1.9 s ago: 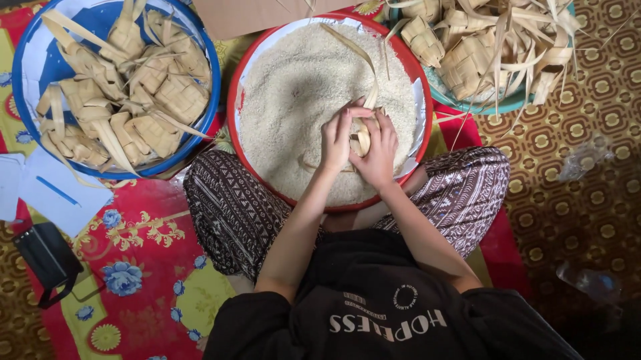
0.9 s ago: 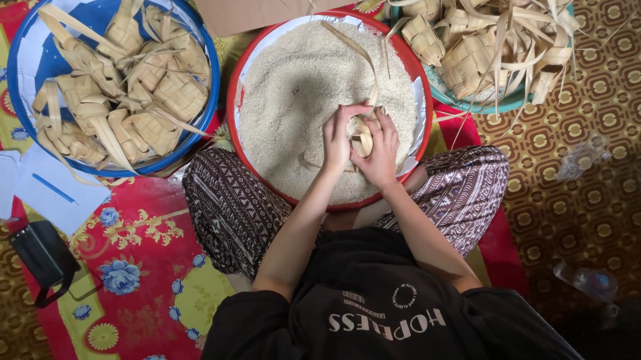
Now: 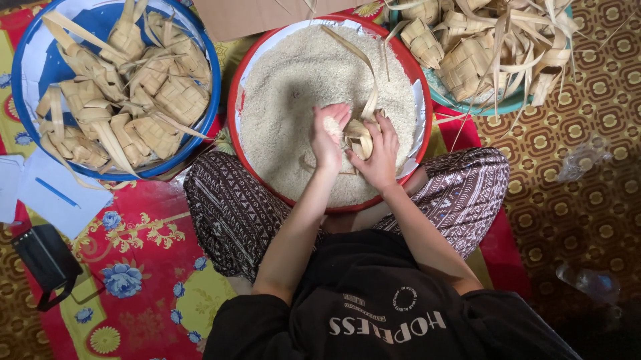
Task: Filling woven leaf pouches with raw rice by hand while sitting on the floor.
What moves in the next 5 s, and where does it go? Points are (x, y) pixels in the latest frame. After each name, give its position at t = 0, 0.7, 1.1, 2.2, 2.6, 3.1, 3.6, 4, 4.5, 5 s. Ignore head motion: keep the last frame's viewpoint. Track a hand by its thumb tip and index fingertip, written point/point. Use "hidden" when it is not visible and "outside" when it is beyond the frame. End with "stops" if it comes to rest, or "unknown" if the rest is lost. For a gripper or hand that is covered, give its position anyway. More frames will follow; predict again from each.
left hand: (313, 109)/(338, 104) (318, 116)/(335, 111) (319, 104)/(346, 101) (321, 104)/(345, 103) (322, 108)/(337, 104) (304, 117)/(321, 115) (336, 109)/(355, 103) (311, 120)/(329, 114) (341, 109)/(367, 105) (324, 112)/(338, 111)

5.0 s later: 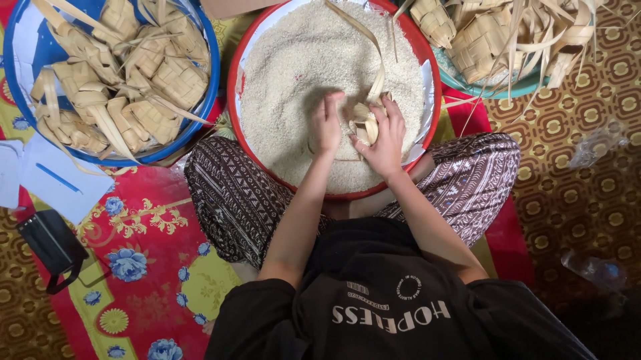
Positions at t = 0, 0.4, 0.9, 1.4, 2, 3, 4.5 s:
left hand: (328, 93)/(342, 92) (315, 86)/(341, 89) (326, 88)/(341, 83) (303, 97)/(323, 95) (327, 90)/(343, 85) (334, 88)/(350, 77) (320, 83)/(337, 79)

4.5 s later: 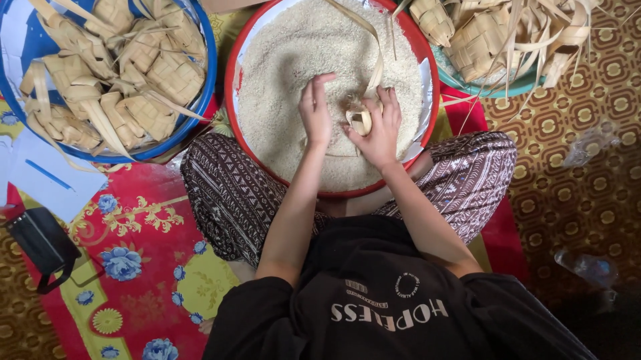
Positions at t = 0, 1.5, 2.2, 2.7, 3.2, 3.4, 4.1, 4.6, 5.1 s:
left hand: (321, 80)/(337, 76) (305, 93)/(320, 86) (328, 86)/(337, 82) (318, 81)/(341, 79) (326, 90)/(338, 87) (324, 92)/(340, 90) (293, 84)/(301, 83) (318, 93)/(334, 93) (339, 84)/(357, 87)

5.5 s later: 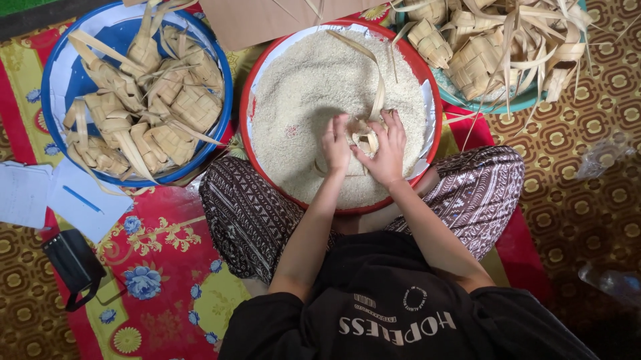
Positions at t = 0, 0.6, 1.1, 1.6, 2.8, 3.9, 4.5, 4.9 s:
left hand: (337, 115)/(348, 114) (340, 104)/(368, 94) (333, 114)/(347, 108) (339, 102)/(371, 96) (341, 108)/(354, 108) (342, 111)/(352, 110) (321, 106)/(344, 101) (335, 110)/(349, 108)

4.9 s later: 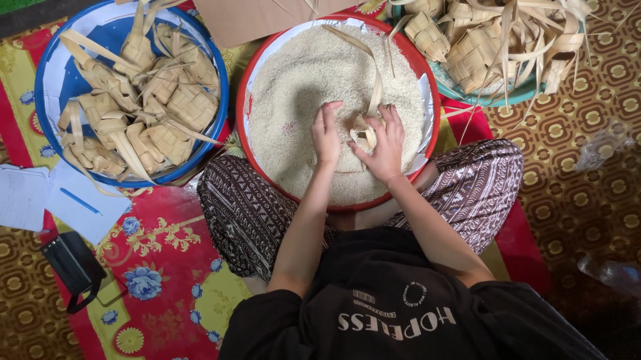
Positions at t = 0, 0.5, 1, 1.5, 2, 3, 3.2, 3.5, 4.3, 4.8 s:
left hand: (331, 106)/(345, 103) (307, 109)/(322, 104) (350, 104)/(369, 100) (312, 113)/(328, 105) (344, 105)/(362, 101) (329, 101)/(346, 94) (334, 117)/(344, 112) (303, 115)/(317, 105) (309, 114)/(325, 104) (334, 91)/(357, 82)

